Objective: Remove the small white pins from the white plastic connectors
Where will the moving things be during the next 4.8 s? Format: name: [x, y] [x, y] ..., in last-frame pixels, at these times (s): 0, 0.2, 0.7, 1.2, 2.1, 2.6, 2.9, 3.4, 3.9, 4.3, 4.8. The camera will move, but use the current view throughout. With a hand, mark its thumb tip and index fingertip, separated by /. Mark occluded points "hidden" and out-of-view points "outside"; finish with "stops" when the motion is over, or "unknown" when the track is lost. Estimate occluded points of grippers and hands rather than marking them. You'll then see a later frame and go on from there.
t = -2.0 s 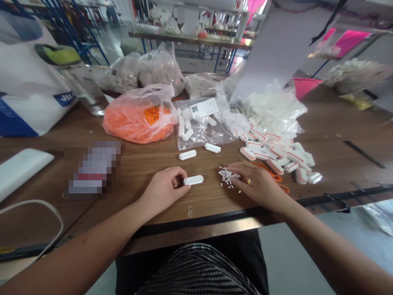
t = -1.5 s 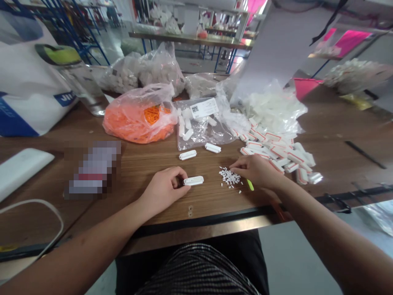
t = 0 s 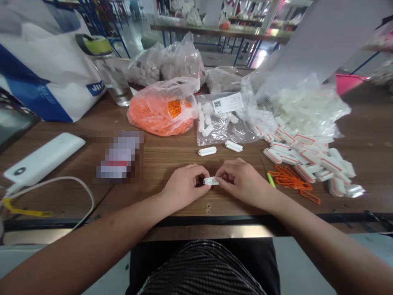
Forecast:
right hand: [217, 176]/[217, 181] [218, 177]/[217, 183] [238, 169]/[232, 171] [248, 166]/[246, 171] [254, 163]/[251, 168] [250, 166]/[249, 169] [250, 167]/[251, 170] [220, 177]/[222, 182] [217, 177]/[217, 180] [219, 180]/[220, 186] [247, 165]/[245, 168]

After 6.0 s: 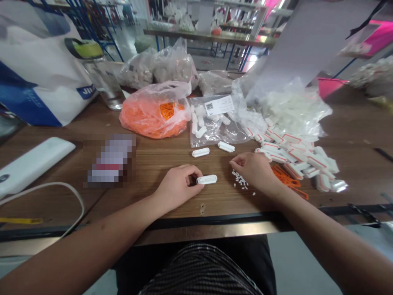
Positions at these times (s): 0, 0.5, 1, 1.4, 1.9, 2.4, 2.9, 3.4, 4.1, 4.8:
right hand: [234, 162]/[233, 168] [216, 174]/[216, 180] [210, 178]/[212, 182] [209, 177]/[211, 183] [210, 177]/[211, 180] [212, 179]/[209, 182] [228, 171]/[225, 176] [246, 167]/[242, 170] [246, 166]/[245, 170] [213, 175]/[213, 180]

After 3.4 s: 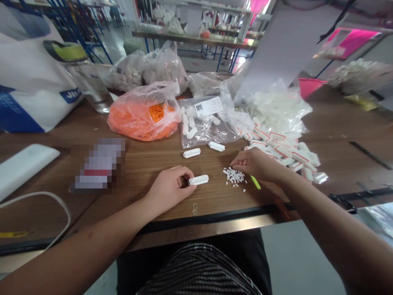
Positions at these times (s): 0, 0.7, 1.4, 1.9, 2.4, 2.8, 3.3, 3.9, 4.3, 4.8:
right hand: [236, 166]/[233, 169] [236, 165]/[236, 168] [204, 176]/[204, 181] [205, 177]/[203, 181] [229, 163]/[226, 166] [230, 167]/[232, 171] [234, 158]/[235, 166] [223, 163]/[224, 167] [203, 178]/[202, 182] [204, 182]/[200, 182]

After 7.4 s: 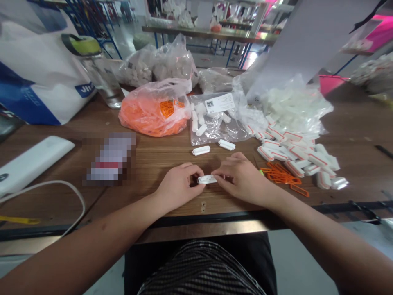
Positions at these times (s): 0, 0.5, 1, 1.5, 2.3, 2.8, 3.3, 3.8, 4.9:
right hand: [217, 175]/[213, 180] [227, 171]/[220, 171] [237, 164]/[236, 168] [238, 164]/[235, 169] [217, 174]/[216, 178] [217, 179]/[214, 182] [246, 165]/[244, 167] [234, 169]/[234, 173] [215, 177]/[215, 183]

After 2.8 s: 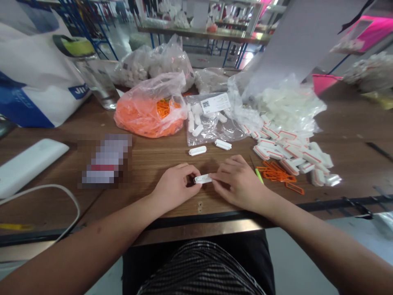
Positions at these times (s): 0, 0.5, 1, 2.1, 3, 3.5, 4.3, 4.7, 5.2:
right hand: [214, 179]/[210, 182] [243, 164]/[241, 166] [230, 169]/[230, 173] [212, 178]/[212, 183] [242, 166]/[240, 169] [242, 164]/[244, 169] [239, 163]/[238, 167] [235, 165]/[235, 167] [239, 162]/[238, 165]

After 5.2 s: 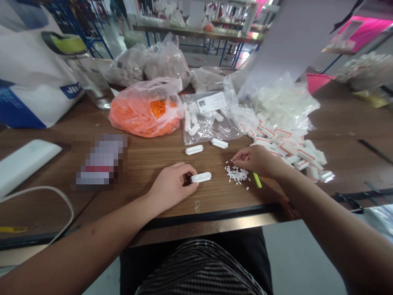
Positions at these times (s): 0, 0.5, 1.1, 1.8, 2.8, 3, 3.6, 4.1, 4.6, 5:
right hand: [235, 161]/[235, 163] [233, 160]/[231, 162] [211, 174]/[210, 179] [211, 177]/[206, 178] [226, 163]/[226, 165] [216, 170]/[215, 174] [210, 178]/[212, 183] [248, 160]/[246, 163] [245, 168]/[244, 173] [242, 166]/[243, 170]

